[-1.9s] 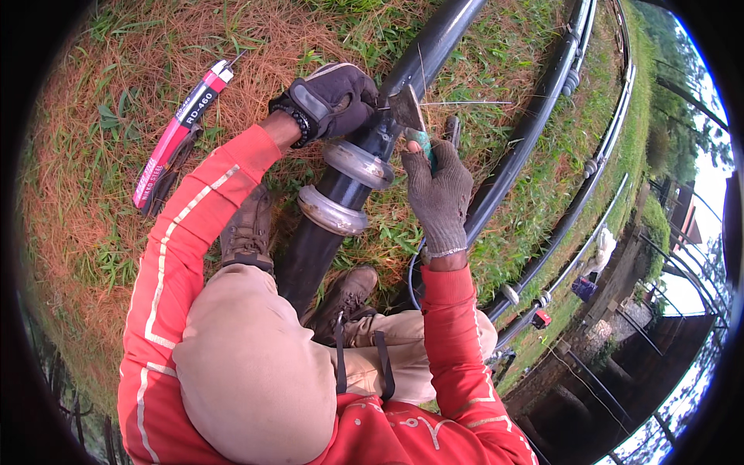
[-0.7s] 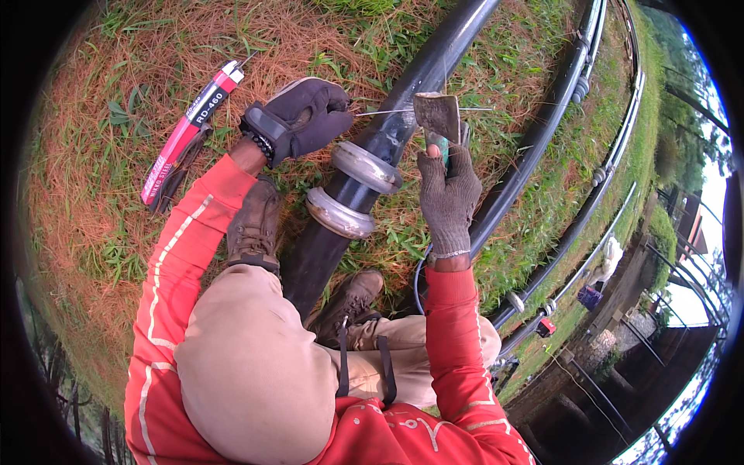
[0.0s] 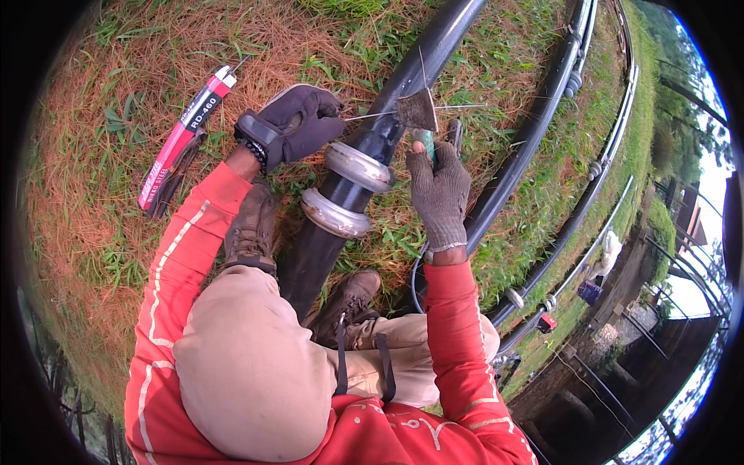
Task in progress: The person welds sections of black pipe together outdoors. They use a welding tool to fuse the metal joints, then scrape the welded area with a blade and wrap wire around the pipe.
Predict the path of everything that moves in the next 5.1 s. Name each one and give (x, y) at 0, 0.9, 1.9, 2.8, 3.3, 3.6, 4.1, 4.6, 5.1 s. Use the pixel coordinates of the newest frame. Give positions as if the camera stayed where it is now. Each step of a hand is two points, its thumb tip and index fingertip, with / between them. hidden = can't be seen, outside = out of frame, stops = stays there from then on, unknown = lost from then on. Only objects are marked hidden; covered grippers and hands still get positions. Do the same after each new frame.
small hatchet with green handle: (422, 133) (426, 134) (432, 143) (422, 140) (439, 149) (437, 146) (436, 142) (429, 139) (450, 140)
thin stripped welding rod: (393, 113) (388, 114) (356, 121) (336, 127) (319, 132) (330, 127) (350, 121) (385, 116) (388, 110)
left hand: (342, 124)/(329, 123) (324, 134)/(317, 118) (282, 139)/(278, 119) (251, 159)/(246, 138) (235, 169)/(230, 148) (242, 161)/(237, 141) (275, 145)/(268, 127) (322, 135)/(317, 118) (324, 129)/(323, 119)
right hand: (415, 146)/(427, 155) (419, 147)/(429, 159) (427, 150)/(434, 152) (414, 151)/(428, 156) (426, 152)/(434, 152) (425, 150)/(433, 150) (429, 149)/(433, 155) (420, 151)/(428, 156) (443, 152)/(443, 158)

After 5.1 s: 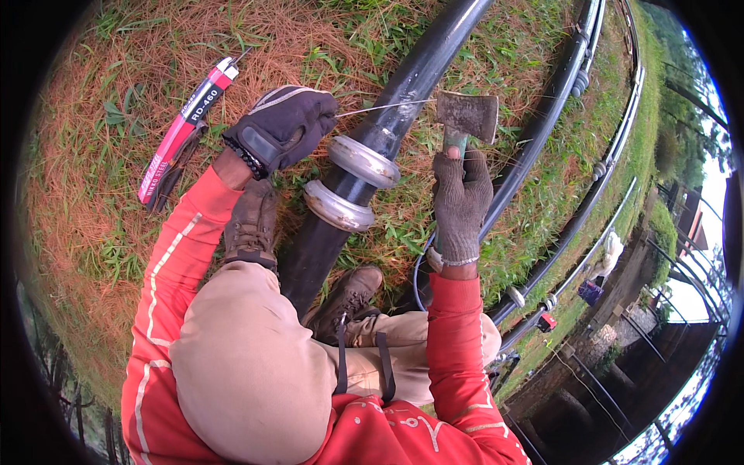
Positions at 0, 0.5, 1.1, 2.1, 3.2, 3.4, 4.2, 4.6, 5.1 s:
small hatchet with green handle: (457, 136) (436, 134) (421, 137) (407, 197) stops
thin stripped welding rod: (394, 105) (407, 104) (421, 92) (416, 154) (441, 112) (437, 124) (476, 59) (492, 90) (446, 88)
left hand: (328, 122)/(327, 113) (350, 106)/(343, 116) (350, 117)/(344, 111) (367, 180)/(369, 171) (270, 160)/(257, 130) stops
right hand: (449, 149)/(449, 154) (424, 141)/(436, 145) (413, 151)/(419, 158) (456, 157)/(449, 142) (438, 156)/(441, 158) (451, 155)/(450, 153) (429, 147)/(428, 141) (439, 144)/(444, 141) (437, 157)/(440, 159)

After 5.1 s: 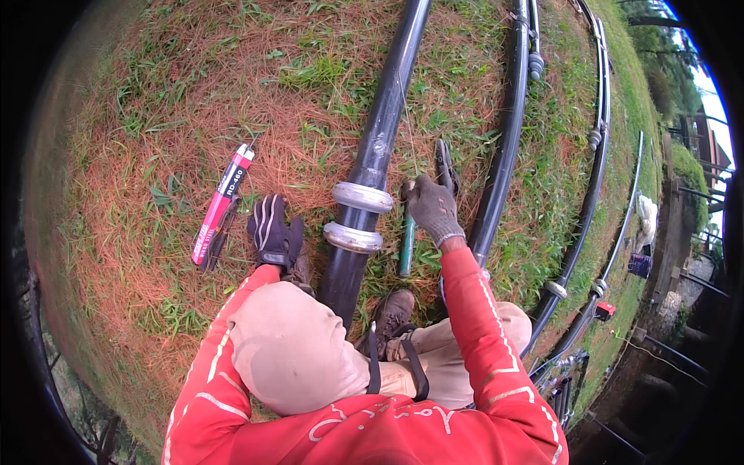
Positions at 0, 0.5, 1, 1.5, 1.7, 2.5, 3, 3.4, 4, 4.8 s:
thin stripped welding rod: (408, 122) (321, 111) (207, 113) (285, 127) (291, 167) (337, 59) (362, 86) (391, 125) (396, 141) (311, 130)
gray coated welding rod: hidden hidden hidden hidden hidden hidden (368, 147) (397, 187) (393, 196) (471, 119)
welding electrode holder with cable: (446, 170) (446, 170) (446, 170) (446, 170) (439, 170) (477, 174) (525, 195) (468, 206) (464, 201) (528, 180)
left hand: (296, 219)/(279, 196) (301, 218)/(278, 197) (234, 164)/(237, 158) (257, 151)/(250, 149) (256, 177)/(249, 177) (333, 80)/(332, 79) (335, 152)/(333, 145) (352, 172)/(350, 159) (358, 184)/(358, 162) (333, 184)/(312, 156)
right hand: (420, 178)/(424, 179) (348, 207)/(353, 204) (321, 219)/(325, 197) (441, 201)/(449, 203) (442, 205)/(454, 201) (473, 200)/(477, 202) (523, 227)/(546, 201) (477, 240)/(502, 206) (473, 244)/(502, 207) (519, 230)/(550, 200)

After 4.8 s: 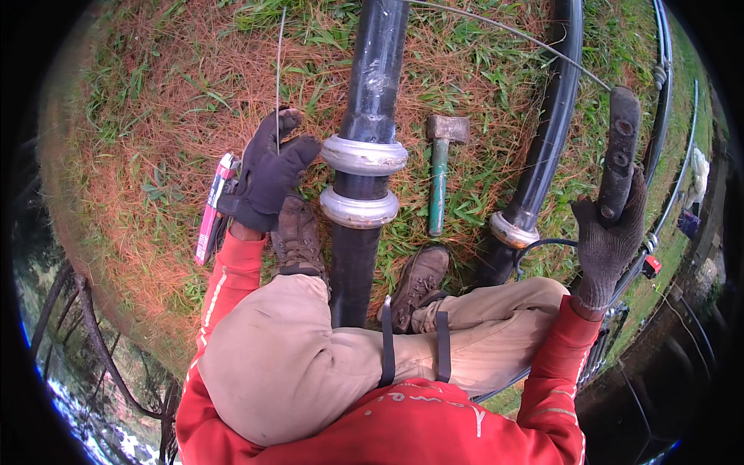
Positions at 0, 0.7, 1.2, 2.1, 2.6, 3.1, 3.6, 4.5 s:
thin stripped welding rod: (279, 77) (332, 89) (331, 91) (243, 123) (295, 91) (288, 104) (295, 108) (288, 115)
gray coated welding rod: (514, 30) (520, 42) (500, 30) (515, 20) (522, 25) (515, 32) (498, 128) (486, 164)
welding electrode holder with cable: (618, 160) (615, 155) (614, 151) (644, 164) (638, 162) (629, 154) (630, 177) (614, 179)
left hand: (321, 140)/(293, 105) (352, 170)/(342, 130) (351, 169)/(344, 125) (236, 184)/(237, 171) (312, 157)/(316, 159) (317, 156)/(321, 160) (323, 160)/(333, 152) (319, 163)/(329, 154)
right hand: (583, 201)/(627, 165) (591, 202)/(627, 169) (592, 200)/(626, 164) (602, 187)/(631, 157) (600, 193)/(630, 167) (598, 191)/(628, 162) (615, 223)/(635, 194) (610, 225)/(629, 189)

